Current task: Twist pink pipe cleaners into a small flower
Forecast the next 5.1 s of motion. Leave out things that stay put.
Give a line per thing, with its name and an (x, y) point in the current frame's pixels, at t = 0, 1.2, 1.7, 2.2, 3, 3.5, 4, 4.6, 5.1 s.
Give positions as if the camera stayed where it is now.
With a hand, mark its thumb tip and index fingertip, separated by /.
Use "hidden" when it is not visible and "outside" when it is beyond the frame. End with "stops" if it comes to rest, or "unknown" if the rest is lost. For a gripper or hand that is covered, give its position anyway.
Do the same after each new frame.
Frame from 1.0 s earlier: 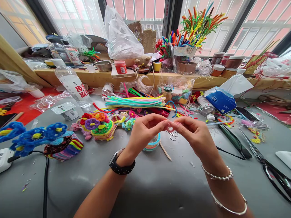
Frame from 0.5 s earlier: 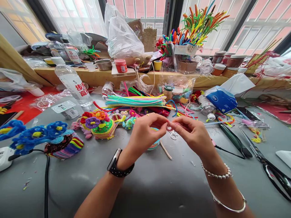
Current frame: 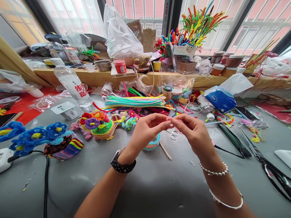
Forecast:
pink pipe cleaner: (170, 123) (169, 131) (169, 131) (169, 130) (172, 123) (171, 123) (170, 118) (172, 115) (172, 120)
left hand: (172, 123)/(171, 121) (170, 130)/(170, 131) (169, 128)/(168, 132) (170, 127)/(170, 129) (173, 123)/(172, 121) (174, 124)/(170, 125) (168, 118)/(166, 121) (167, 118)/(166, 119) (172, 120)/(168, 124)
right hand: (173, 121)/(171, 125) (170, 130)/(169, 135) (171, 129)/(170, 135) (170, 128)/(170, 134) (176, 119)/(176, 125) (175, 120)/(175, 124) (180, 117)/(181, 113) (173, 117)/(168, 120) (175, 117)/(172, 119)

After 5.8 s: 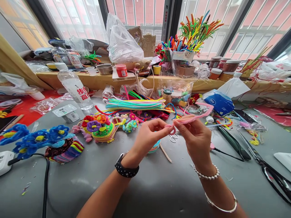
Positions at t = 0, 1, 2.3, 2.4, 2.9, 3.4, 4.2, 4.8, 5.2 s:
pink pipe cleaner: (178, 123) (174, 126) (173, 125) (174, 127) (174, 123) stops
left hand: (177, 129)/(171, 133) (170, 126)/(167, 131) (172, 125)/(167, 130) (173, 126)/(168, 130) (175, 128)/(172, 123) (179, 133)/(170, 119) (172, 124)/(170, 121) (174, 126)/(171, 127) (175, 126)/(170, 130)
right hand: (175, 123)/(176, 124) (176, 124)/(173, 129) (177, 119)/(174, 123) (177, 119)/(172, 121) (178, 117)/(174, 120) (177, 118)/(173, 120) stops

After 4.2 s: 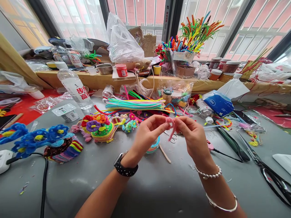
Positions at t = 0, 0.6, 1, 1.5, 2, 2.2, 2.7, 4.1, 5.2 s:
pink pipe cleaner: (172, 124) (174, 126) (173, 125) (174, 127) (174, 129) (176, 129) (173, 131) (171, 125) (175, 118)
left hand: (172, 125)/(170, 122) (174, 127)/(171, 127) (174, 127)/(170, 131) (175, 129)/(175, 131) (177, 131)/(176, 135) (175, 128)/(175, 132) (170, 127)/(168, 133) (171, 124)/(171, 129) (166, 118)/(169, 116)
right hand: (175, 121)/(173, 123) (177, 120)/(174, 125) (177, 119)/(174, 123) (179, 118)/(175, 125) (180, 119)/(177, 125) (180, 119)/(177, 125) (175, 120)/(174, 128) (176, 121)/(174, 127) (182, 116)/(178, 120)

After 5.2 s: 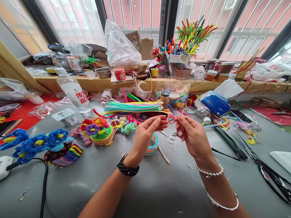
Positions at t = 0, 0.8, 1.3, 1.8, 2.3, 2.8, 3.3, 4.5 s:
pink pipe cleaner: (172, 119) (157, 126) (164, 128) (165, 129) (163, 129) (164, 128) (165, 135) (167, 127)
left hand: (163, 120)/(166, 118) (153, 117)/(152, 128) (165, 124)/(163, 129) (164, 126)/(164, 127) (165, 127)/(165, 127) (165, 128)/(165, 129) (165, 133)/(163, 134) (163, 129)/(166, 129)
right hand: (178, 117)/(175, 122) (171, 125)/(167, 132) (168, 127)/(166, 126) (166, 129)/(166, 129) (169, 129)/(166, 126) (169, 129)/(165, 131) (162, 135)/(168, 139) (170, 122)/(170, 129)

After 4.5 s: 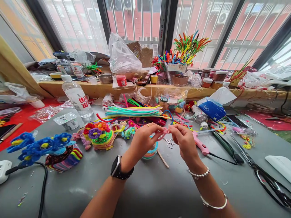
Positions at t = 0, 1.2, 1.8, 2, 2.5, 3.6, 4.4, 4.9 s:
pink pipe cleaner: (166, 131) (169, 130) (169, 129) (175, 127) (175, 139) (174, 153) (179, 155) (183, 155)
left hand: (162, 133)/(165, 133) (161, 133)/(163, 135) (157, 132)/(163, 132) (159, 131)/(162, 132) (161, 126)/(160, 125) (164, 130)/(165, 130) (164, 129)/(163, 128) (162, 127)/(162, 128)
right hand: (169, 126)/(169, 133) (178, 122)/(177, 137) (187, 120)/(186, 134) (200, 118)/(197, 135) (166, 130)/(167, 125) (168, 128)/(168, 132) (168, 130)/(164, 128) (168, 128)/(168, 133)

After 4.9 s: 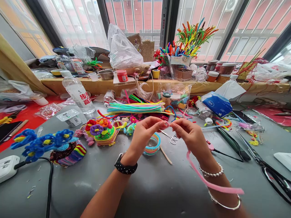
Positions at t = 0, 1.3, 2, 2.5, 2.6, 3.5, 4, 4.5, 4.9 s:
pink pipe cleaner: (187, 153) (170, 125) (171, 125) (172, 125) (172, 126) (170, 126) (168, 124) (167, 125) (166, 126)
left hand: (165, 123)/(165, 124) (168, 124)/(167, 129) (174, 131)/(168, 131) (173, 129)/(167, 132) (174, 129)/(168, 132) (169, 128)/(168, 132) (166, 124)/(167, 125) stops
right hand: (172, 125)/(171, 129) (173, 123)/(171, 124) (174, 123)/(174, 124) (175, 121)/(172, 126) (174, 122)/(172, 126) (175, 122)/(173, 126) (173, 123)/(174, 128) (173, 127)/(171, 120) (172, 128)/(167, 121)

